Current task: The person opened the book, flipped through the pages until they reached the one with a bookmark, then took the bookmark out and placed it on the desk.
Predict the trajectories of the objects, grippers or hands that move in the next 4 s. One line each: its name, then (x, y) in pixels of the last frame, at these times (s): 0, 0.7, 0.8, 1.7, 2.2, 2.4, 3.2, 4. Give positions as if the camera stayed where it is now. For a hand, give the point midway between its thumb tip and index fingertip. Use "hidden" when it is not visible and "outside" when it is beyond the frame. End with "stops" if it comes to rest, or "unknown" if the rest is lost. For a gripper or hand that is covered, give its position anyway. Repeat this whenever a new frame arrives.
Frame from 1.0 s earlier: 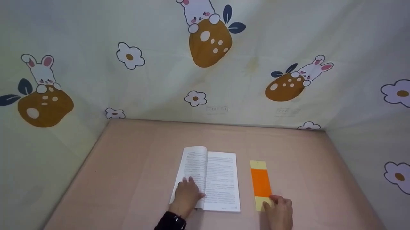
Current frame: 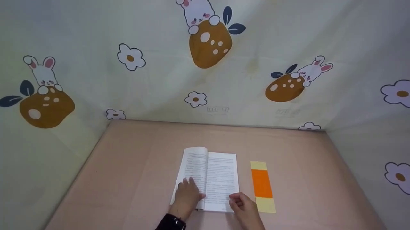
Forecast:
paperback book with a yellow illustrated cover: (207, 180) (211, 178) (212, 177) (218, 180) stops
left hand: (195, 189) (190, 176) (188, 173) (228, 203) (226, 205) (226, 204) (226, 206) (224, 200)
right hand: (227, 200) (222, 198) (223, 196) (228, 190) (233, 192) (234, 194) (233, 196) (232, 190)

